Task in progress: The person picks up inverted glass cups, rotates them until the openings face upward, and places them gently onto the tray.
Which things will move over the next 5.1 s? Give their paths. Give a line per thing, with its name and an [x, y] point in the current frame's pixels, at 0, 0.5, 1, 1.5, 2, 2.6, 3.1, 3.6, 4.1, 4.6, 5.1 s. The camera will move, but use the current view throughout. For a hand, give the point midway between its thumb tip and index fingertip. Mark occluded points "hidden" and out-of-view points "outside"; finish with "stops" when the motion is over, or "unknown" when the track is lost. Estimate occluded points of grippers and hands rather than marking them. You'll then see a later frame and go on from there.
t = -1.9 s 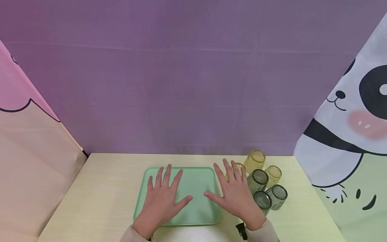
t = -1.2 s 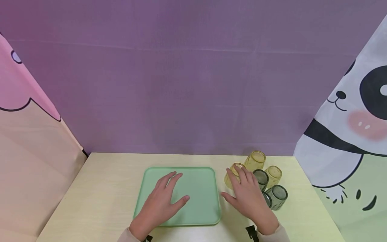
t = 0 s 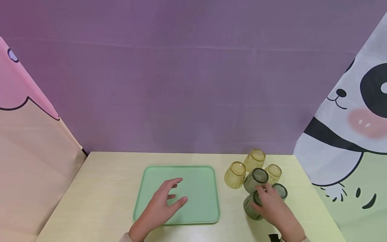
gray-green glass cup: [253, 206] [254, 206] [246, 203] [235, 195] [224, 186] [213, 184] [207, 186] [206, 186] [206, 185] [202, 181] [189, 181]
left hand: [180, 187] [180, 187] [180, 188] [179, 188] [179, 187] [180, 185] [187, 184] [190, 183] [190, 183] [187, 181] [178, 179]
right hand: [246, 194] [247, 195] [242, 191] [234, 186] [229, 181] [222, 181] [217, 182] stops

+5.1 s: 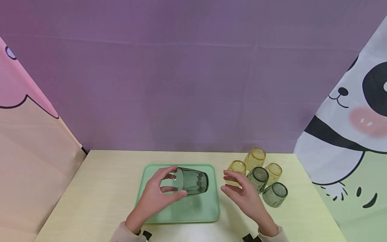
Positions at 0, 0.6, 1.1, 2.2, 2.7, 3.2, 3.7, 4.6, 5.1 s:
gray-green glass cup: [190, 182] [177, 179] [166, 174] [154, 167] stops
small gray-green glass cup: [275, 195] [275, 195] [275, 195] [275, 195] [270, 194] [269, 194] [270, 195] [266, 201] [254, 196]
left hand: [178, 178] [171, 174] [163, 168] [151, 160] [151, 159] [151, 160] [150, 161] [152, 163] [159, 166]
right hand: [217, 178] [222, 179] [234, 178] [259, 181] [262, 183] [264, 184] [264, 184] [260, 188] [250, 185]

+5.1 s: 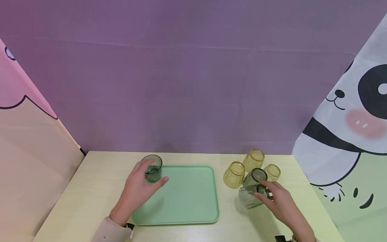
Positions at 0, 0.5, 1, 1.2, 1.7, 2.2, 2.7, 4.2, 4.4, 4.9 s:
small gray-green glass cup: [253, 196] [241, 193] [230, 188] [227, 187] [216, 187] [209, 188] [206, 188] [193, 175] [188, 171] [184, 167]
left hand: [158, 166] [165, 172] [168, 175] [169, 177] [175, 180] [183, 184] [188, 185] [184, 172] [182, 167] [180, 162]
right hand: [249, 186] [240, 184] [232, 182] [229, 181] [221, 182] [215, 183] [212, 182] [219, 180] [224, 179] [232, 175]

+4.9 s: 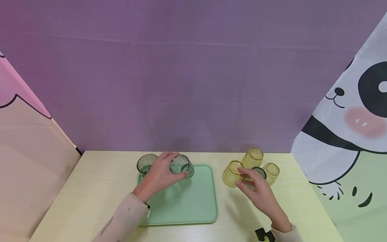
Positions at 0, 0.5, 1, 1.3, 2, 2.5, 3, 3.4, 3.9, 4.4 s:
dark gray-green glass cup: [256, 179] [256, 179] [251, 181] [251, 180] [251, 181] [251, 181] [250, 185] [248, 189] [241, 191] [236, 189]
left hand: [179, 162] [178, 160] [175, 161] [174, 162] [174, 165] [174, 164] [176, 165] [176, 169] [177, 173] [181, 176]
right hand: [231, 175] [242, 170] [246, 169] [245, 169] [246, 170] [246, 170] [246, 174] [243, 176] [238, 178] [235, 178]

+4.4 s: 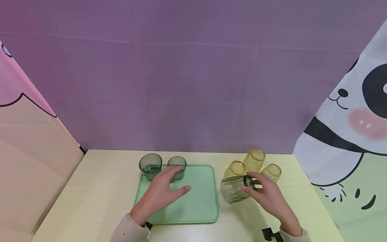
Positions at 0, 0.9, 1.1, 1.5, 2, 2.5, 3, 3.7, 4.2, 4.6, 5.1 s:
dark gray-green glass cup: [238, 189] [225, 184] [223, 184] [218, 184] [214, 184] [213, 182] [212, 183] [209, 178] [202, 169] stops
left hand: [183, 176] [187, 177] [188, 177] [190, 178] [193, 179] [194, 179] [195, 180] [194, 174] [194, 165] [196, 163] [196, 162]
right hand: [237, 179] [230, 177] [228, 177] [225, 177] [221, 176] [220, 176] [219, 177] [222, 175] [226, 171] [229, 169] [229, 167]

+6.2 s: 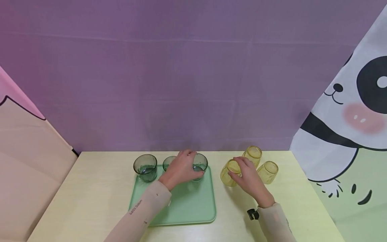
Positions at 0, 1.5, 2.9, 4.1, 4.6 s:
yellow glass cup: [230, 173] [231, 174] [230, 182] [217, 183] [214, 183]
left hand: [195, 161] [194, 162] [189, 175] [190, 178] [194, 179]
right hand: [225, 164] [225, 166] [227, 172] [225, 175] [222, 175]

